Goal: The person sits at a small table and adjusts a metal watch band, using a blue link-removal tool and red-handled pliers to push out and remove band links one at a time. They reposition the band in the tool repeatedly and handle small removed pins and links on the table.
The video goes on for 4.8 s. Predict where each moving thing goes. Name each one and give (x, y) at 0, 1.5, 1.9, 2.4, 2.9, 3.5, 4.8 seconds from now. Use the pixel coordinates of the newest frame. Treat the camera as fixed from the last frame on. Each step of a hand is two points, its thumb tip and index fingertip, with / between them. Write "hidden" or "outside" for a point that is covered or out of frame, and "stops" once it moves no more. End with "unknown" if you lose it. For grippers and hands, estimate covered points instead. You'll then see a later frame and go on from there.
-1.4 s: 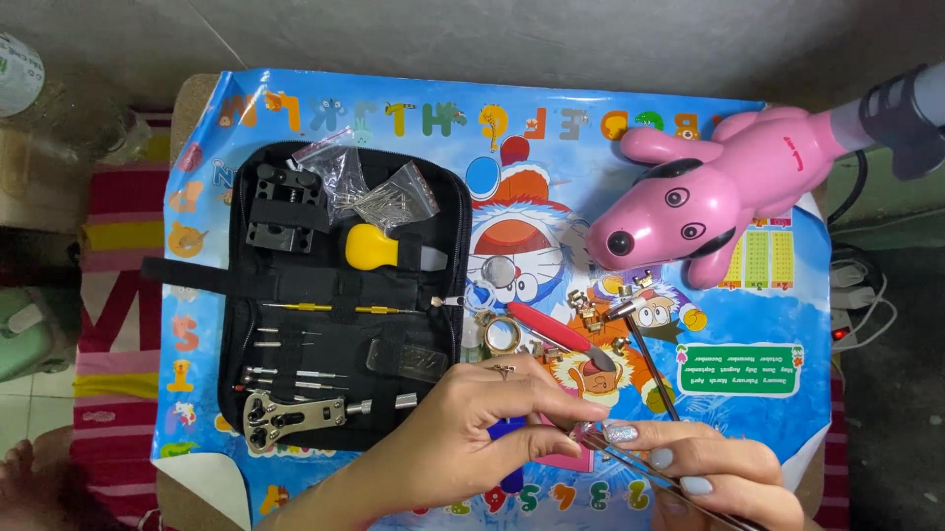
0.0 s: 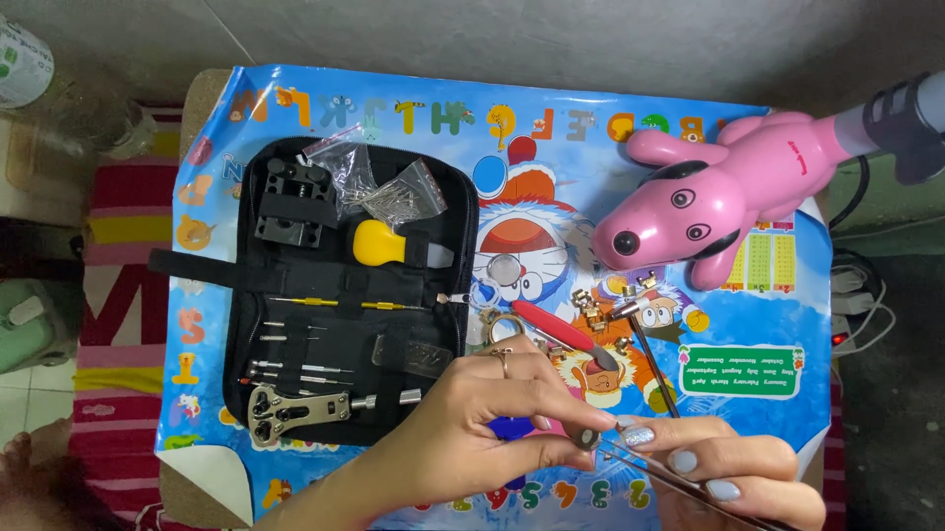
metal tweezers: (694, 490) (636, 453) (620, 430) (622, 374) (607, 370) hidden (581, 284)
left hand: (584, 469)/(598, 429) (554, 396)/(588, 376) (547, 402)/(583, 368) (538, 370)/(555, 332) (526, 356)/(540, 330) (565, 391)/(577, 366) (553, 306)/(568, 296)
right hand: (714, 497)/(732, 480) (635, 411)/(641, 400) (623, 406)/(628, 393) (634, 362)/(633, 352) (630, 359)/(619, 350) (578, 373)/(564, 342) (570, 325)/(576, 311)

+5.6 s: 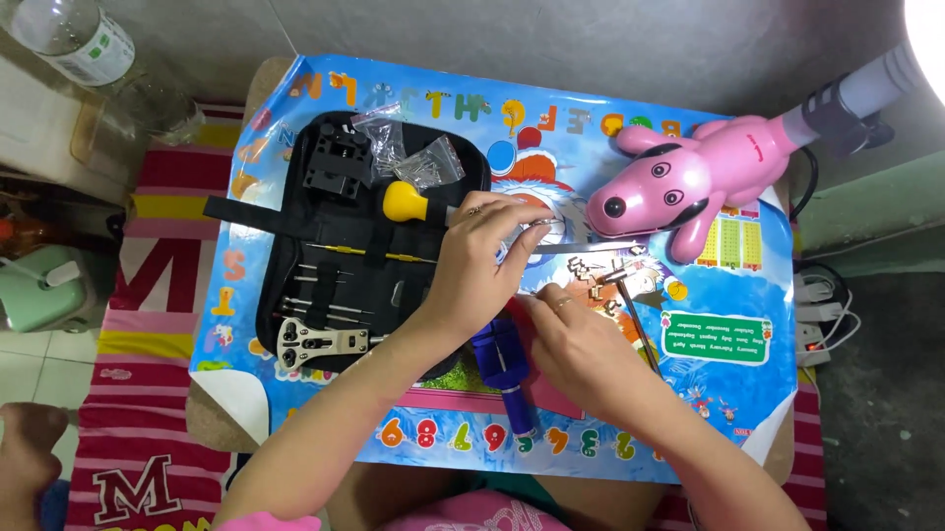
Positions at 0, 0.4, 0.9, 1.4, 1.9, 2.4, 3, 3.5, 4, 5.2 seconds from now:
red-handled pry knife: (526, 301) (550, 280) (666, 328) (662, 327) (645, 298) (641, 286) (655, 299) (658, 285) (653, 292) (667, 319)
small watch movement: hidden hidden (570, 290) (558, 291) (552, 289) (554, 295) (559, 295) (557, 288) (554, 289) (561, 308)
left hand: (545, 227)/(554, 214) (528, 235)/(533, 221) (554, 292)/(562, 273) (553, 290)/(557, 273) (544, 286)/(547, 277) (548, 291)/(551, 279) (548, 291)/(557, 278) (555, 302)/(550, 286) (558, 310)/(551, 296) (555, 316)/(557, 301)
right hand: (541, 324)/(524, 298) (574, 300)/(568, 289) (634, 319)/(648, 311) (625, 317)/(649, 310) (613, 300)/(624, 287) (616, 294)/(619, 277) (630, 308)/(647, 287) (637, 296)/(651, 272) (637, 300)/(651, 282) (647, 322)/(657, 308)

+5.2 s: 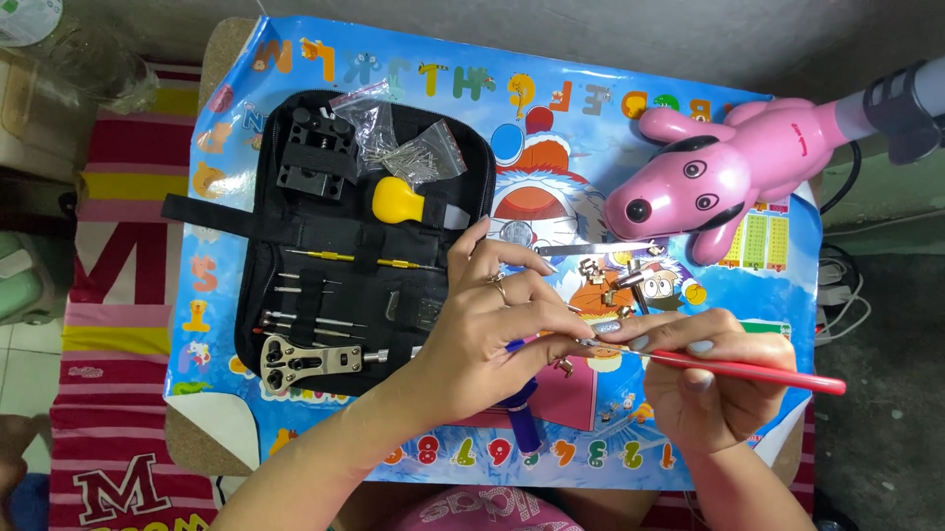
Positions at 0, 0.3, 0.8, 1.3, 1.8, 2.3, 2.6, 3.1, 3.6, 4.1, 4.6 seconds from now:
red-handled pry knife: (723, 367) (718, 361) (689, 309) (701, 340) (708, 369) (705, 366) (705, 374) (770, 326) (592, 319) (556, 290) (556, 290)
small watch movement: (588, 342) (581, 327) (575, 331) (573, 326) (575, 331) (570, 338) (568, 345) hidden hidden hidden hidden
smartphone: hidden hidden hidden hidden hidden hidden hidden hidden outside outside (697, 517)
left hand: (580, 348)/(585, 336) (570, 331)/(574, 325) (566, 330)/(570, 328) (562, 332)/(569, 327) (562, 328)/(568, 326) (558, 334)/(566, 337) (558, 342)/(564, 346) (563, 278)/(566, 275) (563, 258)/(570, 256) (448, 162)/(446, 154) (435, 140)/(432, 130)
right hand: (697, 370)/(710, 351) (663, 356)/(675, 342) (663, 321)/(665, 305) (668, 346)/(676, 329) (648, 356)/(661, 351) (649, 358)/(653, 355) (647, 367)/(652, 372) (744, 340)/(779, 328) (699, 411)/(714, 395) (737, 525)/(769, 513) outside

